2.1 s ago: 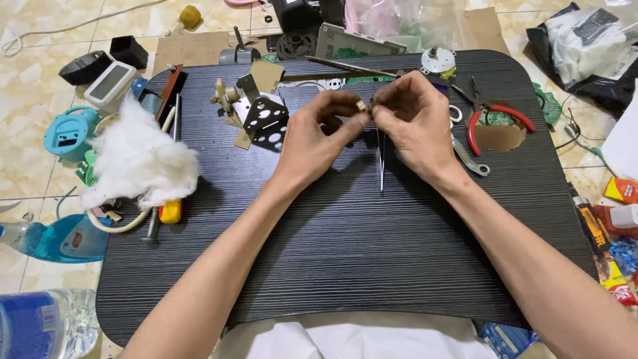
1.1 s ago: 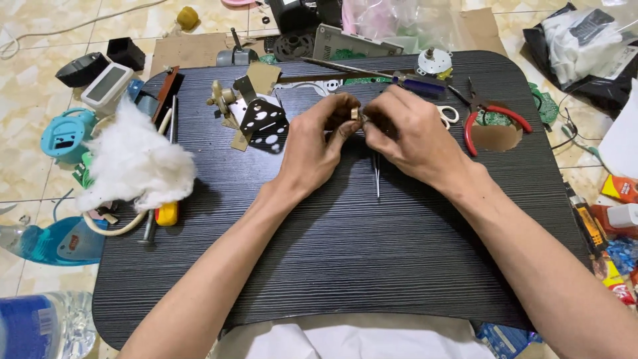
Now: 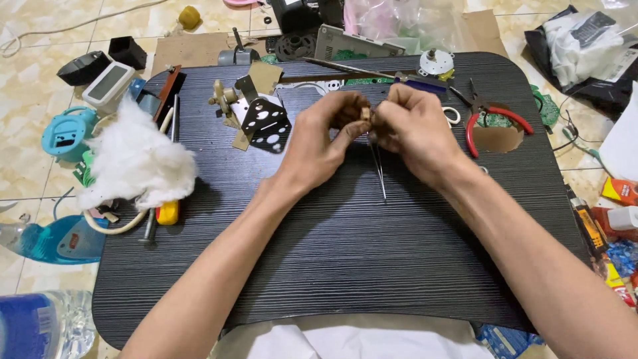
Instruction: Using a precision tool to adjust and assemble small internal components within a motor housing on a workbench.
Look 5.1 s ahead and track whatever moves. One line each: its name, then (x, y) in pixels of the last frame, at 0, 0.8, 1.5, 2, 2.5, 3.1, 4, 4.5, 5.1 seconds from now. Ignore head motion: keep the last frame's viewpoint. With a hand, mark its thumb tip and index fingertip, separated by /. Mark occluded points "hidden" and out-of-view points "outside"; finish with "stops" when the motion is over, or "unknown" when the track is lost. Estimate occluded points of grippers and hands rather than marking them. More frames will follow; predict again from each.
small beige plastic component: (366, 115) (363, 120) (356, 107) (355, 112) (353, 112) (354, 110) (358, 118) (357, 124) (342, 100)
left hand: (367, 122)/(368, 99) (363, 129)/(363, 118) (347, 106)/(354, 104) (355, 118)/(358, 107) (355, 119)/(354, 110) (347, 116)/(355, 96) (362, 127)/(367, 110) (362, 136)/(365, 120) (343, 105)/(339, 87)
right hand: (371, 114)/(383, 119) (368, 114)/(377, 115) (376, 106)/(375, 95) (361, 115)/(362, 102) (370, 114)/(370, 107) (368, 112)/(366, 98) (367, 123)/(364, 120) (358, 137)/(361, 127) (391, 110)/(387, 97)

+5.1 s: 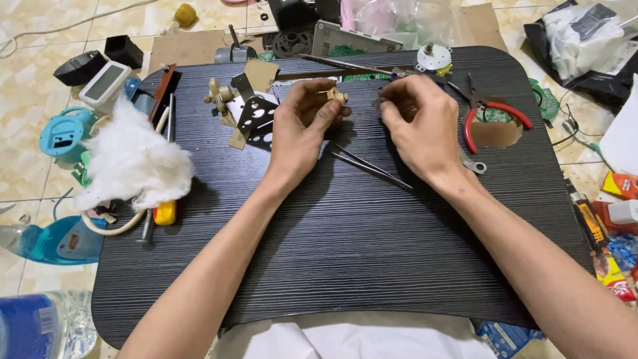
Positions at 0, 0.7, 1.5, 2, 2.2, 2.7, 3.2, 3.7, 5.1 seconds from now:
small beige plastic component: (337, 97) (334, 96) (351, 111) (355, 116) (357, 116) (346, 105) (348, 109) (343, 106) (355, 115)
metal tweezers: (372, 167) (366, 142) (373, 164) stops
left hand: (338, 102)/(334, 84) (338, 102)/(328, 86) (356, 121)/(354, 99) (353, 125)/(355, 103) (355, 124)/(357, 102) (352, 114)/(347, 97) (353, 119)/(350, 100) (353, 114)/(352, 99) (352, 121)/(351, 97)
right hand: (387, 106)/(383, 94) (365, 144)/(374, 140) (362, 114)/(359, 103) (364, 110)/(359, 111) (364, 109)/(359, 108) (361, 108)/(351, 96) (359, 113)/(357, 104) (354, 115)/(350, 104) (359, 108)/(356, 108)

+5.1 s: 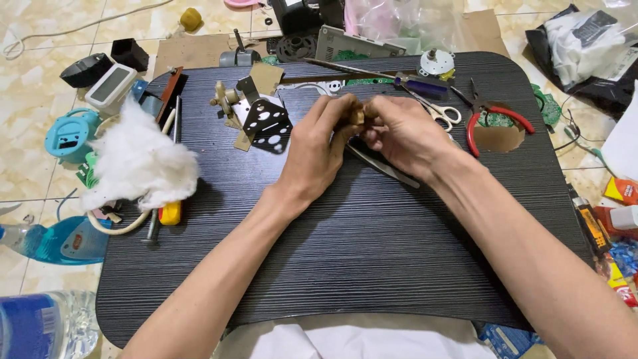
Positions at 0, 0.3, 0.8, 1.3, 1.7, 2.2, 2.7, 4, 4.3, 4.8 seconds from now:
small beige plastic component: (358, 118) (348, 106) (349, 106) (342, 99) (341, 101) (343, 109) (349, 105) (355, 118) (354, 114) (350, 109)
metal tweezers: (385, 167) (385, 167) (385, 167) (385, 167) (382, 126) (382, 116) (380, 123) (373, 122) (372, 119) (364, 120)
left hand: (355, 124)/(355, 100) (355, 115)/(354, 98) (351, 115)/(351, 92) (348, 108)/(344, 93) (349, 111)/(339, 102) (354, 120)/(338, 112) (355, 108)/(354, 93) (368, 131)/(356, 110) (367, 126)/(354, 106) (365, 122)/(354, 96)
right hand: (362, 111)/(359, 112) (358, 116)/(355, 107) (375, 103)/(374, 104) (373, 137)/(374, 126) (385, 136)/(390, 124) (375, 118)/(377, 107) (363, 133)/(375, 108) (371, 125)/(363, 123) (369, 125)/(358, 118) (367, 126)/(357, 115)

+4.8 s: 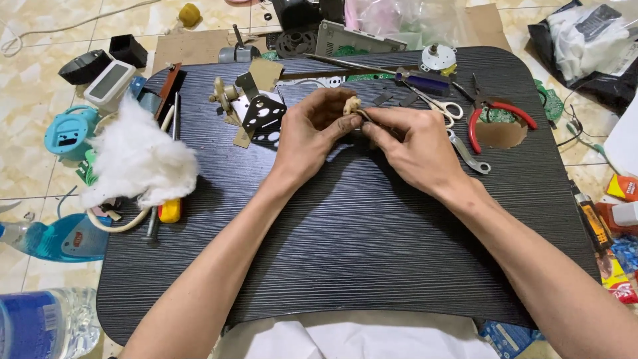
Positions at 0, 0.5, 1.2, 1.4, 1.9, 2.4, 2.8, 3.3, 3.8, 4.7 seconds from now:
small beige plastic component: (352, 106) (351, 106) (350, 105) (350, 105) (347, 105) (345, 109) (347, 105) (343, 95) (345, 99) (346, 114)
metal tweezers: (366, 117) (373, 116) (374, 112) (375, 110) (385, 104) (383, 98) (402, 88) (416, 98) (415, 108) (406, 123)
left hand: (367, 119)/(355, 93) (366, 121)/(354, 95) (367, 119)/(354, 91) (364, 115)/(360, 89) (366, 119)/(351, 93) (355, 122)/(348, 102) (349, 116)/(354, 94) (353, 106)/(352, 83) (354, 112)/(352, 84) (355, 121)/(351, 105)
right hand: (369, 123)/(359, 112) (367, 131)/(359, 123) (368, 125)/(361, 116) (367, 124)/(362, 115) (377, 113)/(367, 104) (379, 111)/(373, 100) (387, 99)/(388, 86) (393, 98)/(383, 84) (383, 103)/(371, 93) (370, 114)/(361, 109)

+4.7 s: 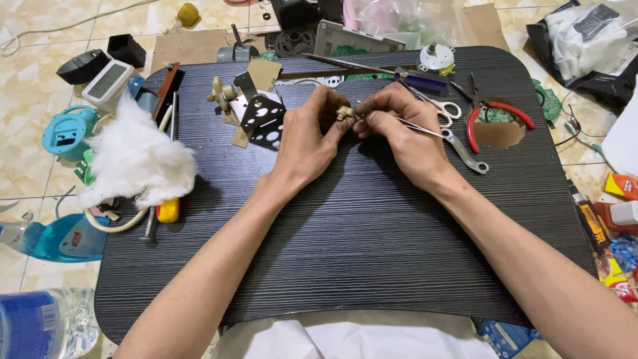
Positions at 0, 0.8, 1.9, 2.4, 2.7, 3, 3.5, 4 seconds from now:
small beige plastic component: (344, 114) (349, 105) (348, 101) (347, 105) (346, 101) (344, 100) (341, 95) hidden
metal tweezers: (404, 123) (404, 110) (400, 118) (402, 114) (396, 122) (395, 118) (406, 122) (391, 131)
left hand: (353, 121)/(349, 105) (353, 112)/(360, 87) (358, 108)/(350, 96) (358, 112)/(351, 98) (355, 109)/(348, 97) (355, 108)/(348, 96) (351, 103)/(344, 93) (333, 123)/(336, 109)
right hand: (368, 114)/(359, 109) (372, 106)/(372, 90) (365, 110)/(368, 100) (367, 106)/(370, 100) (360, 109)/(362, 102) (359, 109)/(362, 101) (371, 98)/(374, 89) (361, 102)/(360, 101)

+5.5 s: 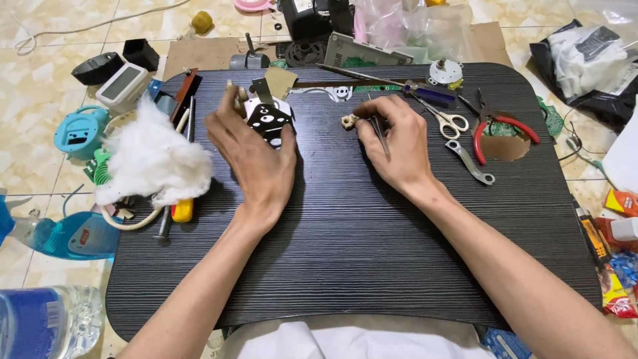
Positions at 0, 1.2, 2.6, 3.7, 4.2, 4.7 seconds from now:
small beige plastic component: (349, 122) hidden (399, 108) stops
metal tweezers: (381, 136) (402, 125) (371, 145) (378, 143) (380, 138) (372, 142)
metal motor housing with black perforated bracket: (267, 117) (358, 123) (333, 112) stops
left hand: (285, 127)/(239, 87) (383, 155)/(355, 88) (348, 143)/(333, 83) (348, 141)/(335, 86) (349, 144)/(336, 85) (349, 142)/(330, 86)
right hand: (360, 122)/(355, 115) (381, 106)/(385, 109) (344, 132)/(354, 132) (356, 129)/(362, 129) (357, 126)/(362, 126) (345, 130)/(351, 129)

